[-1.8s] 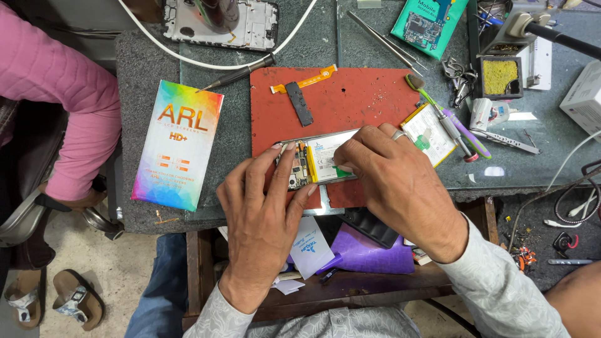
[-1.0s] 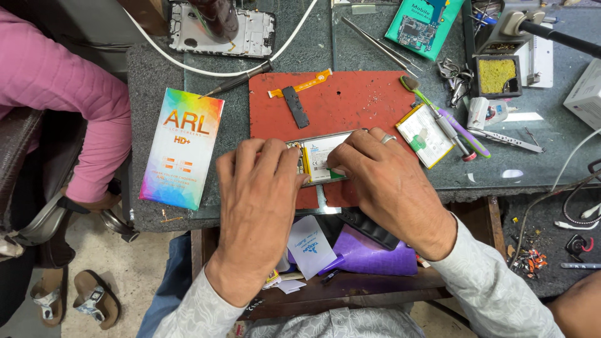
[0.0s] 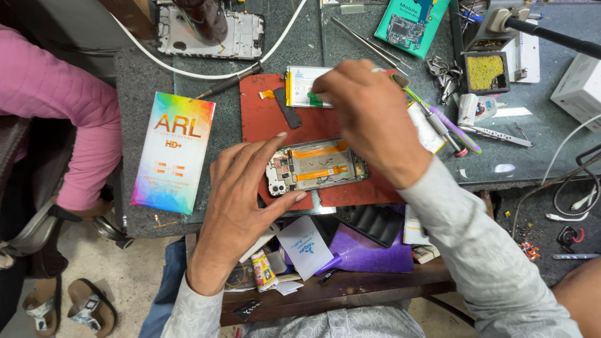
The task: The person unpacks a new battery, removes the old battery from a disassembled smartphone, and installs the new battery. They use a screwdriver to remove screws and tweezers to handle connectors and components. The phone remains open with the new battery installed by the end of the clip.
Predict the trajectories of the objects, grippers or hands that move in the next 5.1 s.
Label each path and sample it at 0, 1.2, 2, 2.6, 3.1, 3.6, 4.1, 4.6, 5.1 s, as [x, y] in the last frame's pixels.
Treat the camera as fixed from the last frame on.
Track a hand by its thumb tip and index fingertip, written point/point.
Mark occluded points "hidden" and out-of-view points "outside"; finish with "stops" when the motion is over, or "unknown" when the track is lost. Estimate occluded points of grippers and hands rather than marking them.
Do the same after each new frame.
white battery with yellow edges and green tab: [310, 87] [329, 82] stops
curled orange flex cable: [317, 150] [317, 150] [342, 148] [344, 144] [345, 144] [349, 158] [332, 154] [328, 160] [324, 167]
opened smartphone: [316, 166] [320, 162] [329, 165] [327, 164] [329, 162] [324, 170] [326, 170] [338, 168] [339, 166]
left hand: [303, 198]/[280, 135] [285, 160]/[297, 146] [348, 133]/[352, 120] [335, 132]/[338, 121] [331, 132]/[334, 124] [311, 166]/[309, 144] [357, 167]/[344, 137] [343, 157]/[342, 143] [346, 156]/[344, 139]
right hand: [336, 95]/[323, 89] [330, 201]/[326, 164] [331, 197]/[324, 166] [329, 197]/[322, 164] [342, 192]/[341, 160] [349, 169]/[351, 136] [352, 168]/[356, 140] stops

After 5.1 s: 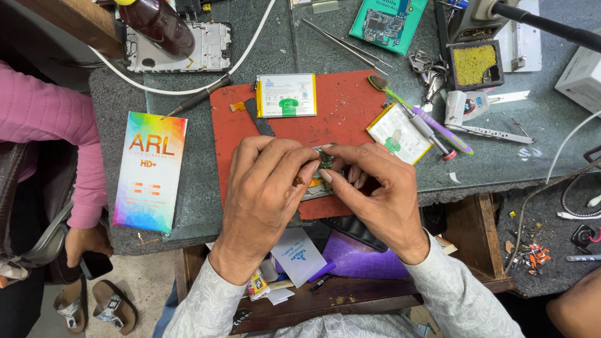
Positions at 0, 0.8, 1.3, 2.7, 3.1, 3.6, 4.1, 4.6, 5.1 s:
curled orange flex cable: [300, 179] [298, 169] [286, 177] [290, 45] [250, 41] stops
orange flex cable with white print: [238, 106] [238, 106] [238, 106] [238, 106] [238, 106] [237, 111] [237, 115] [234, 113] [213, 89]
opened smartphone: [313, 178] [306, 180] [308, 180] [291, 181] stops
left hand: [316, 169]/[311, 152] [314, 169]/[305, 151] [309, 162]/[308, 132] [284, 63]/[279, 16] [210, 60]/[208, 31] [242, 118]/[233, 113] [244, 118]/[233, 110] [234, 115]/[228, 106] [210, 120]/[204, 119]
right hand: [327, 176]/[328, 149] [326, 176]/[327, 150] [327, 175]/[328, 149] [336, 168]/[334, 142] [336, 169]/[334, 144] stops

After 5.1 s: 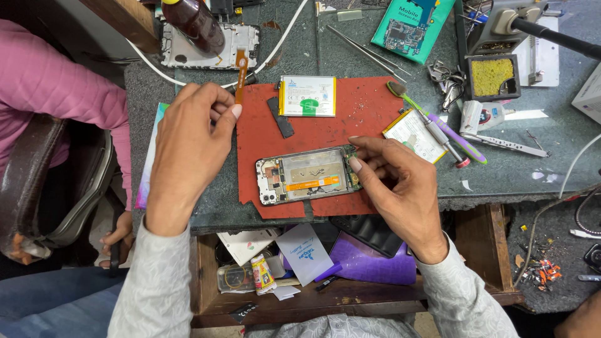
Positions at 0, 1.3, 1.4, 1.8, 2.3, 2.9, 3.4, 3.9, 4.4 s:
orange flex cable with white print: [240, 80] [319, 164] [318, 164] [326, 157] [323, 155] [319, 153] [315, 154] stops
opened smartphone: [307, 175] [316, 170] [317, 170] [328, 176] [326, 173] stops
left hand: [236, 109]/[229, 108] [303, 171]/[299, 166] [308, 172]/[301, 164] [337, 156]/[331, 152] [327, 154]/[325, 152] [325, 153]/[322, 147] [320, 153]/[316, 147] stops
right hand: [356, 165]/[353, 140] [353, 159]/[353, 139] [352, 159]/[352, 141] [352, 161]/[351, 140] [354, 162]/[348, 141] [352, 155]/[343, 139] [344, 150]/[341, 141] [341, 151]/[341, 141] [342, 151]/[350, 137]

